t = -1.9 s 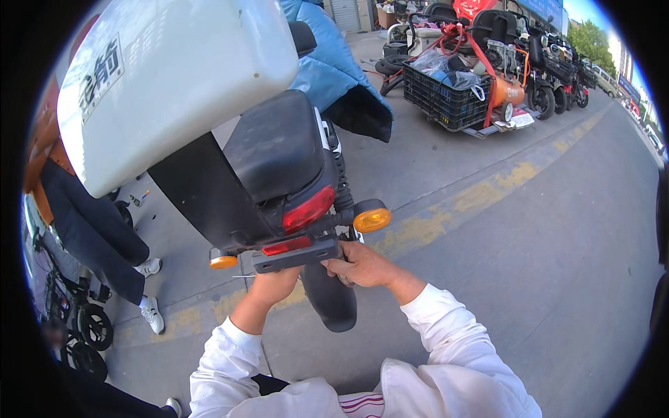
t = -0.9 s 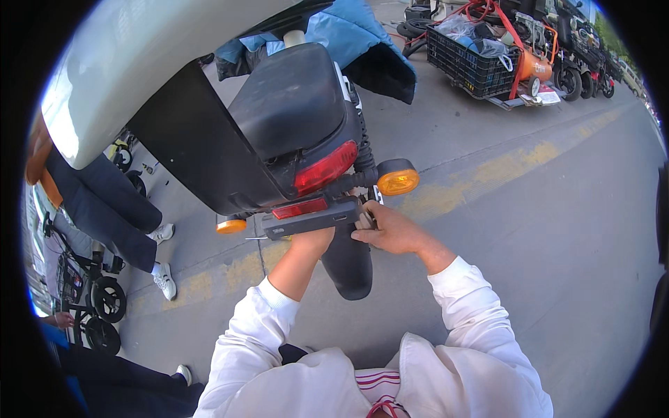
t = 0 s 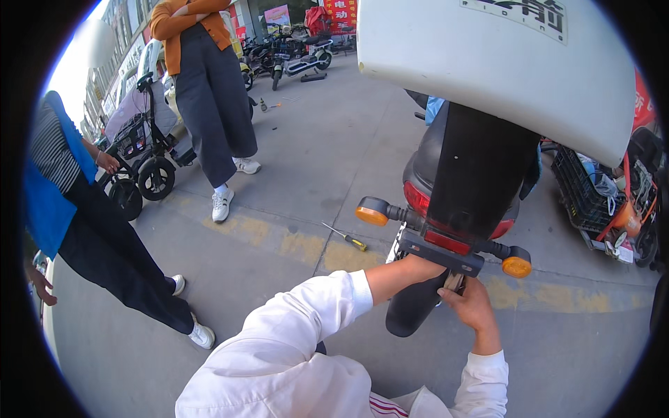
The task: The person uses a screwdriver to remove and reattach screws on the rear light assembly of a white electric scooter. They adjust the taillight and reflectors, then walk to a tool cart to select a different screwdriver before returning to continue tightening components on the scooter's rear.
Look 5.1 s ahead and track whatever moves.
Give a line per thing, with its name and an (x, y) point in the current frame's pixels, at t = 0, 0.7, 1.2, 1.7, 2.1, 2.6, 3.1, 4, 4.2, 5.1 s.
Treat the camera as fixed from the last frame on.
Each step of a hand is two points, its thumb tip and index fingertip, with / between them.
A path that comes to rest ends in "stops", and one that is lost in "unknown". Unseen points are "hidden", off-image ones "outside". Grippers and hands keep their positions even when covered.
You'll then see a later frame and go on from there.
left hand: (462, 251)/(467, 248) (455, 250)/(460, 249) (455, 249)/(459, 231) (456, 257)/(466, 230) (459, 254)/(469, 236) (465, 247)/(468, 243) (469, 249)/(472, 243) (453, 248)/(461, 243) (447, 247)/(457, 241) (436, 248)/(441, 243)
right hand: (442, 294)/(455, 274) (427, 301)/(442, 288) (431, 301)/(442, 290) (435, 299)/(443, 285) (444, 290)/(454, 277) (448, 288)/(453, 273) (443, 297)/(453, 271) (439, 291)/(451, 274) (436, 292)/(450, 276) (437, 290)/(456, 273)

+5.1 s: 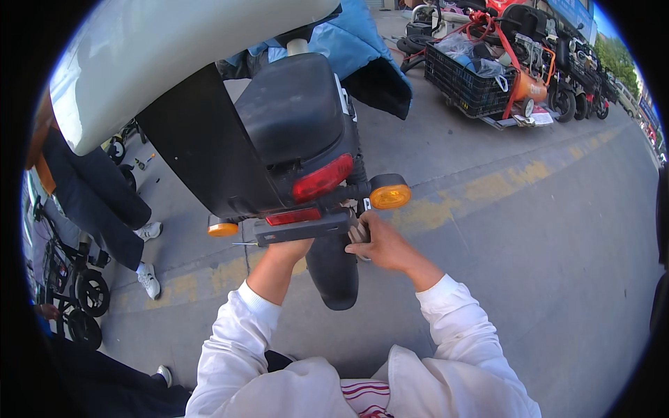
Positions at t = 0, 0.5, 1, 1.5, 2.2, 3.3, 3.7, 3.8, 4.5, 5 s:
brown-handled screwdriver: (356, 228) (351, 237) (348, 230) (349, 232) (348, 237) (343, 241) (397, 236) (400, 232) (352, 238) (341, 232)
left hand: (324, 214)/(327, 206) (331, 205)/(334, 191) (338, 204)/(340, 187) (331, 203)/(338, 194) (327, 207)/(332, 200) (329, 204)/(329, 186) (303, 195)/(316, 182) (307, 199)/(321, 186) (314, 206)/(315, 193) (325, 207)/(328, 197)
right hand: (350, 250)/(361, 225) (348, 265)/(355, 237) (345, 255)/(356, 238) (347, 255)/(360, 237) (343, 258)/(353, 239) (339, 262)/(351, 244) (403, 272)/(412, 262) (405, 268)/(413, 258) (366, 267)/(371, 250) (345, 262)/(353, 245)

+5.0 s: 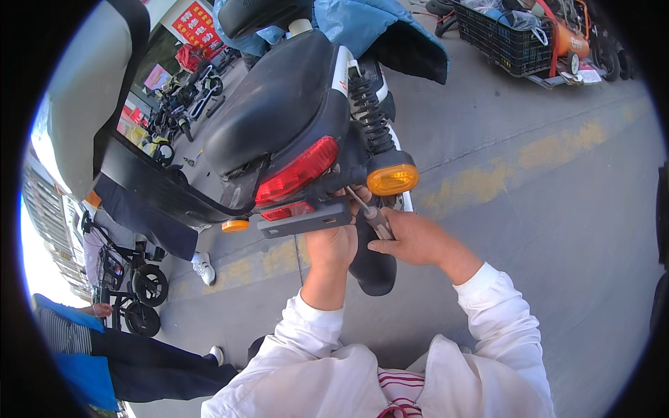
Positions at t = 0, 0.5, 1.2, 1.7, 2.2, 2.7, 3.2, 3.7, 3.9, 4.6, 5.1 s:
brown-handled screwdriver: (371, 214) (391, 220) (404, 212) (400, 215) (378, 206) (384, 215) (353, 211) (355, 209) (356, 209) (360, 206) (343, 214)
left hand: (336, 193)/(342, 180) (360, 187)/(358, 178) (368, 181)/(369, 185) (373, 183)/(377, 189) (343, 195)/(342, 173) (223, 246)/(228, 225) (226, 215)/(178, 205) (300, 211)/(218, 191) (301, 228)/(222, 192) (241, 279)/(229, 246) (319, 189)/(304, 178)
right hand: (374, 247)/(386, 227) (378, 240)/(382, 217) (396, 224)/(391, 203) (400, 229)/(390, 213) (384, 224)/(376, 215) (367, 226)/(363, 214) (365, 235)/(360, 222) (381, 216)/(381, 215) (386, 217)/(388, 217) (380, 228)/(366, 217) (372, 233)/(374, 222)

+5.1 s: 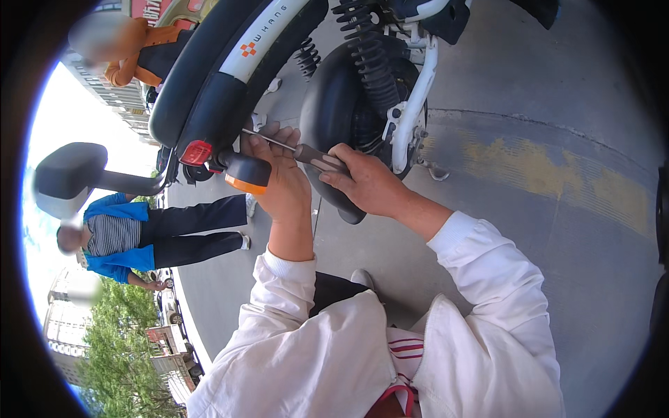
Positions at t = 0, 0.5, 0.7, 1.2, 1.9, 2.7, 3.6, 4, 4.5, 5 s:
brown-handled screwdriver: (301, 153) (294, 153) (289, 160) (289, 158) (292, 153) (296, 155) (312, 158) (324, 164) (334, 166) (335, 166)
left hand: (254, 141)/(253, 123) (236, 141)/(240, 132) (236, 139)/(239, 131) (235, 145)/(240, 134) (230, 145)/(239, 141) (238, 142)/(241, 131) (251, 144)/(261, 149) (261, 136)/(268, 140) (258, 134)/(270, 139) (260, 141)/(269, 141)
right hand: (323, 179)/(338, 165) (318, 180)/(332, 167) (312, 189)/(328, 176) (315, 186)/(332, 172) (319, 177)/(333, 159) (322, 178)/(335, 162) (327, 177)/(340, 160) (329, 178)/(343, 163) (333, 170)/(343, 154) (334, 175)/(349, 160)

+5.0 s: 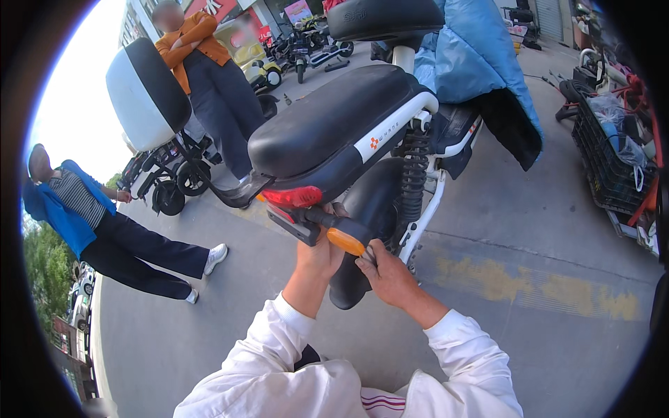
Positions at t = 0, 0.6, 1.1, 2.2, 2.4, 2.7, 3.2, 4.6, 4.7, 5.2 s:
left hand: (321, 211)/(324, 214) (322, 210)/(327, 213) (321, 214)/(325, 213) (321, 213)/(326, 213) (321, 213)/(324, 214) (320, 212)/(324, 214) (322, 207)/(324, 209) (321, 200)/(334, 199) (319, 201)/(333, 195) (307, 199)/(321, 191)

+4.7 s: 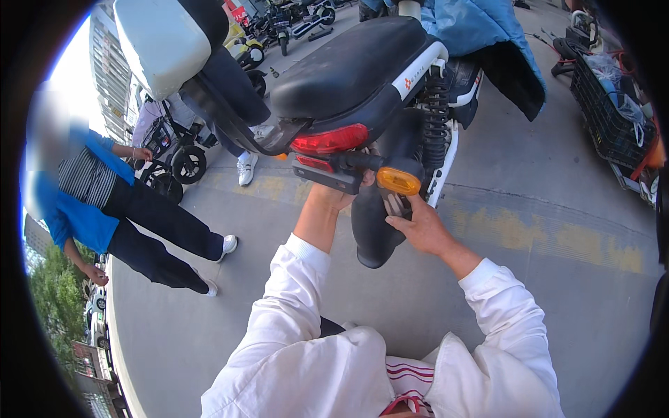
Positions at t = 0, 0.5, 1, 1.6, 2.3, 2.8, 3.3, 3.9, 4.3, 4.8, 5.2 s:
brown-handled screwdriver: (393, 203) (386, 205) (375, 205) (385, 202) (387, 206) (389, 203) (383, 204) (391, 201) stops
left hand: (343, 151)/(357, 145) (329, 151)/(344, 142) (322, 151)/(335, 140) (337, 155)/(342, 139) (333, 153)/(345, 144) (347, 152)/(355, 148) (347, 153)/(356, 147) (347, 149)/(359, 143) (349, 152)/(359, 143) (344, 148)/(362, 142) (344, 149)/(360, 138)
right hand: (388, 217)/(398, 195) (378, 218)/(390, 202) (370, 222)/(381, 205) (383, 218)/(385, 197) (386, 204)/(382, 199) (382, 217)/(387, 196) stops

